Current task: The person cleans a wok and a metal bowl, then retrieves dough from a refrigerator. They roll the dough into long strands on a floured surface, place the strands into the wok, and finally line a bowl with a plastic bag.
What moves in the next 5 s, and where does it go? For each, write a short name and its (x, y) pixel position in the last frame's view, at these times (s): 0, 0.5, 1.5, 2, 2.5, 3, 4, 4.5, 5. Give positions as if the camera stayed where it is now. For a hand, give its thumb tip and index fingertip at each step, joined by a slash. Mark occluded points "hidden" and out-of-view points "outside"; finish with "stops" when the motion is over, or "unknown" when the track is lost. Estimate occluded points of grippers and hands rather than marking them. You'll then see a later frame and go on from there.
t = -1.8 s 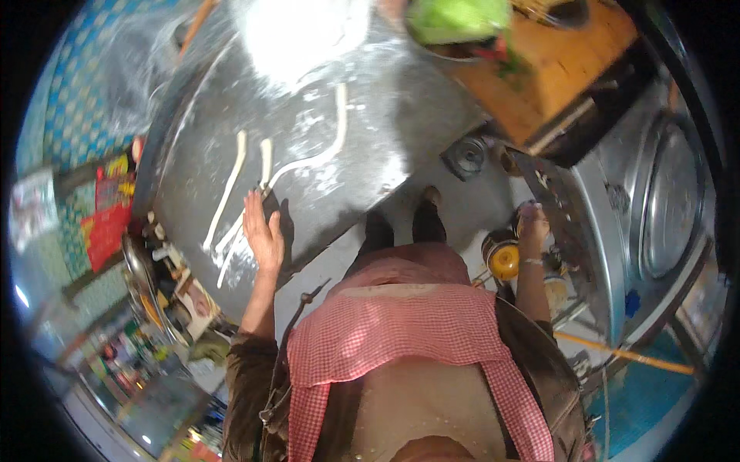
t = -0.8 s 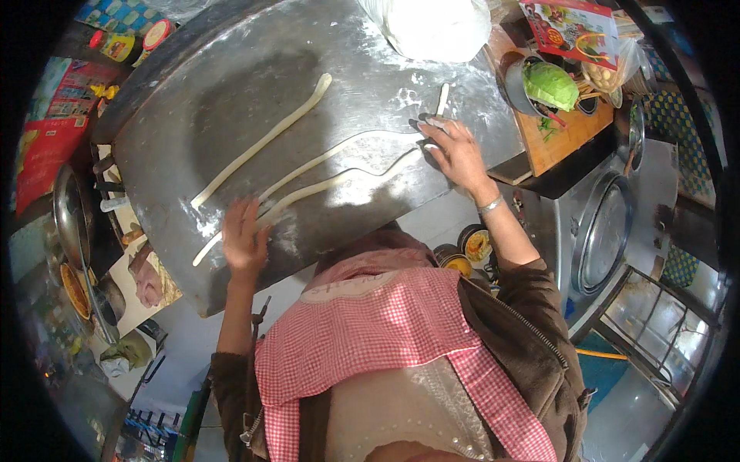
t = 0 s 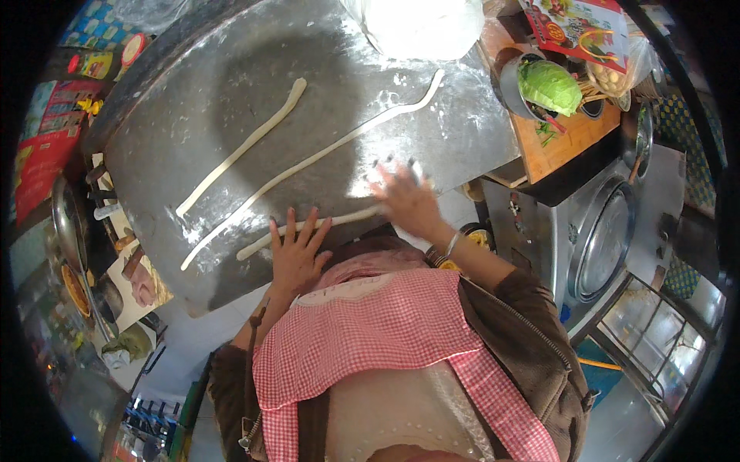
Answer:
dough strand: (335, 221) (343, 199) (259, 206) (266, 199) (286, 222) (329, 193) (352, 169) (353, 182) (316, 192)
dough strand: (312, 158) (312, 158) (266, 185) (272, 168) (289, 178) (322, 166) (332, 155) (330, 149) (308, 170)
left hand: (324, 241)/(324, 209) (281, 227)/(269, 196) (223, 247)/(199, 230) (203, 244)/(182, 227) (283, 224)/(254, 193) (339, 180)/(324, 142) (417, 138)/(409, 101) (406, 161)/(397, 122) (287, 173)/(253, 145)
right hand: (384, 204)/(370, 175) (418, 161)/(417, 125) (296, 208)/(270, 180) (307, 198)/(287, 166) (309, 188)/(297, 150) (408, 153)/(407, 111) (430, 135)/(433, 98) (427, 138)/(426, 102) (378, 133)/(370, 90)

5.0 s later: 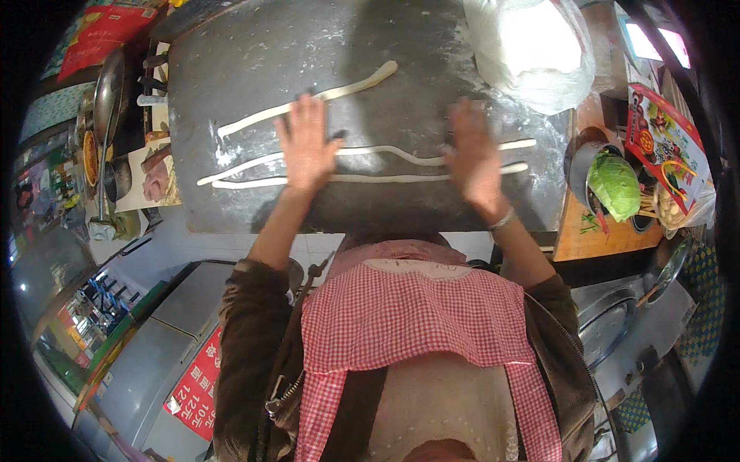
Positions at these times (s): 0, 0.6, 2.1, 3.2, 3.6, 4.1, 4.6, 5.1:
dough strand: (303, 104) (303, 104) (303, 104) (328, 197) (312, 171) (305, 169) (335, 188) (359, 198)
dough strand: (364, 179) (359, 171) (363, 165) (369, 148) stops
dough strand: (364, 150) (358, 140) (362, 144) (368, 128) stops
left hand: (343, 143)/(324, 103) (240, 189)/(229, 165) (322, 162)/(312, 126) (289, 167)/(266, 138) (266, 169)/(245, 142) (254, 184)/(238, 158) (264, 185)/(244, 159) (246, 200)/(232, 177)
right hand: (444, 149)/(457, 107) (354, 180)/(341, 151) (499, 164)/(508, 130) (354, 175)/(342, 142) (327, 154)/(319, 115) (334, 154)/(327, 115) (381, 204)/(380, 165) (468, 196)/(483, 165)

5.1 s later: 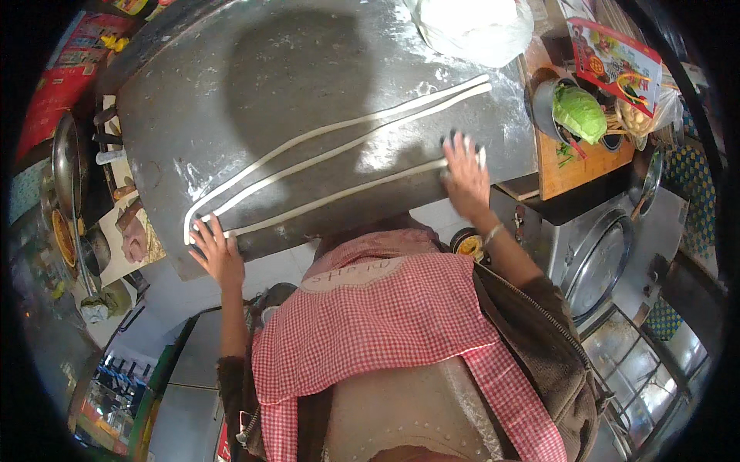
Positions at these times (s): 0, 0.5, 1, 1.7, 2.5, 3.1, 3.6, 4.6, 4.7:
dough strand: (341, 195) (364, 164) (359, 160) (361, 153) (340, 171) (303, 190) (320, 175) (342, 178) (366, 182)
dough strand: (335, 151) (335, 151) (335, 151) (335, 151) (327, 149) (314, 162) (319, 148) (316, 163) (334, 159)
dough strand: (330, 128) (330, 128) (330, 128) (330, 128) (320, 128) (303, 146) (313, 128) (315, 150) (332, 145)
left hand: (228, 232)/(208, 214) (328, 177)/(305, 139) (475, 160)/(470, 117) (434, 151)/(436, 113) (260, 187)/(230, 161) (214, 222)/(191, 201) (180, 201)/(157, 185) (314, 188)/(304, 144) (309, 171)/(297, 131)
right hand: (445, 163)/(452, 129) (454, 134)/(464, 100) (460, 162)/(465, 133) (469, 130)/(480, 97) (289, 191)/(270, 154) (292, 183)/(276, 150) (318, 122)/(318, 83) (444, 146)/(459, 113) (444, 134)/(459, 102)

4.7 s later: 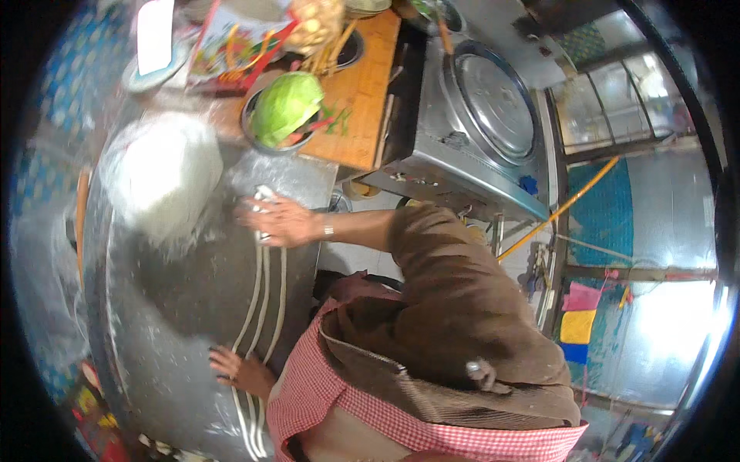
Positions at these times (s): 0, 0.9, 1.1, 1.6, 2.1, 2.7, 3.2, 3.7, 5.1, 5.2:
dough strand: (280, 323) (247, 338) (243, 363) (234, 431) (245, 434) (245, 388) (235, 416) (243, 391) (255, 301) (269, 309)
dough strand: (261, 318) (240, 318) (252, 343) (234, 388) (241, 395) (237, 362) (234, 386) (236, 372) (244, 304) (257, 311)
dough strand: (250, 314) (234, 317) (236, 338) (223, 383) (227, 391) (227, 360) (222, 381) (226, 370) (234, 302) (247, 309)
left hand: (253, 355)/(220, 349) (241, 359)/(210, 360) (275, 363)/(243, 362) (241, 424)/(220, 436) (264, 422)/(239, 428) (258, 437)/(237, 441) (244, 433)/(222, 440) (264, 328)/(224, 320) (264, 292)/(226, 283) (284, 305)/(246, 291)
right hand: (266, 247)/(244, 221) (268, 233)/(241, 211) (298, 230)/(269, 217) (253, 335)/(217, 332) (261, 392)/(232, 398) (253, 429)/(227, 432) (224, 323)/(197, 304) (250, 300)/(224, 281) (271, 241)/(245, 218) (288, 246)/(263, 225)

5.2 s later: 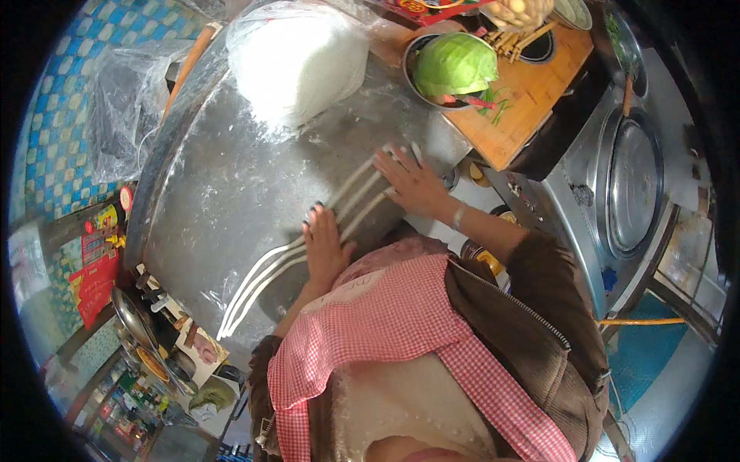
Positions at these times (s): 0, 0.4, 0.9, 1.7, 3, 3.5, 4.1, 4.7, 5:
dough strand: (330, 245) (284, 241) (297, 242) (318, 262) (463, 240) stops
dough strand: (318, 234) (281, 235) (296, 223) (309, 244) (415, 220) stops
dough strand: (310, 229) (264, 227) (283, 219) (301, 249) (411, 218) stops
steel wool scrubber: (583, 196) (583, 196) (583, 196) (583, 196) (563, 180) (609, 248) (609, 289) stops
left hand: (347, 233)/(320, 202) (286, 204)/(252, 186) (295, 215)/(265, 195) (321, 240)/(300, 208) (416, 225)/(396, 191) (448, 187)/(449, 152) (428, 188)/(426, 155) unknown
right hand: (383, 186)/(372, 154) (307, 191)/(291, 159) (304, 204)/(291, 173) (309, 209)/(303, 187) (568, 192)/(571, 190) (617, 262)/(616, 263) (590, 248)/(592, 251) (634, 201)/(641, 200) (637, 188)/(645, 184)

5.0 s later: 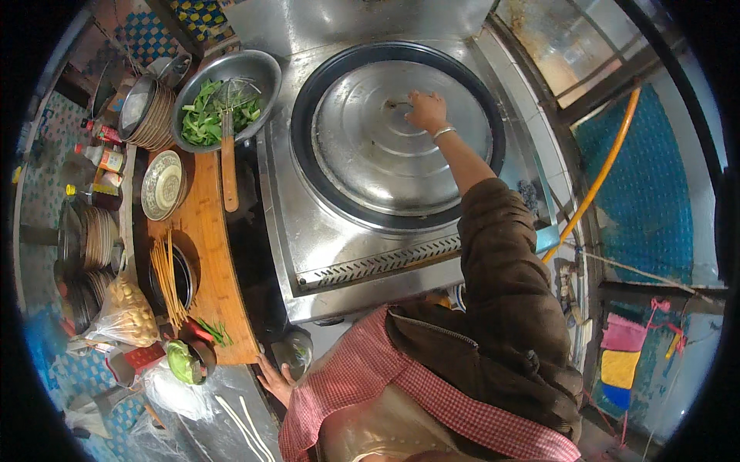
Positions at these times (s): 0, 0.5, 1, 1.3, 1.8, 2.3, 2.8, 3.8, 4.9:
round metal wok lid: (400, 136) (414, 131) (493, 88) (462, 105) (402, 128) stops
left hand: (283, 365)/(260, 357) (286, 357)/(265, 347) (298, 335)/(280, 323) (311, 335)/(295, 326) (353, 309)/(357, 307) (377, 305)/(378, 304) (367, 322)/(364, 320) (229, 302)/(240, 298) (375, 314)/(377, 314)
right hand: (408, 117)/(411, 98) (417, 114)/(419, 93) (508, 67)/(508, 53) (473, 89)/(476, 73) (416, 114)/(421, 95) (422, 113)/(427, 94) (421, 113)/(425, 96) stops

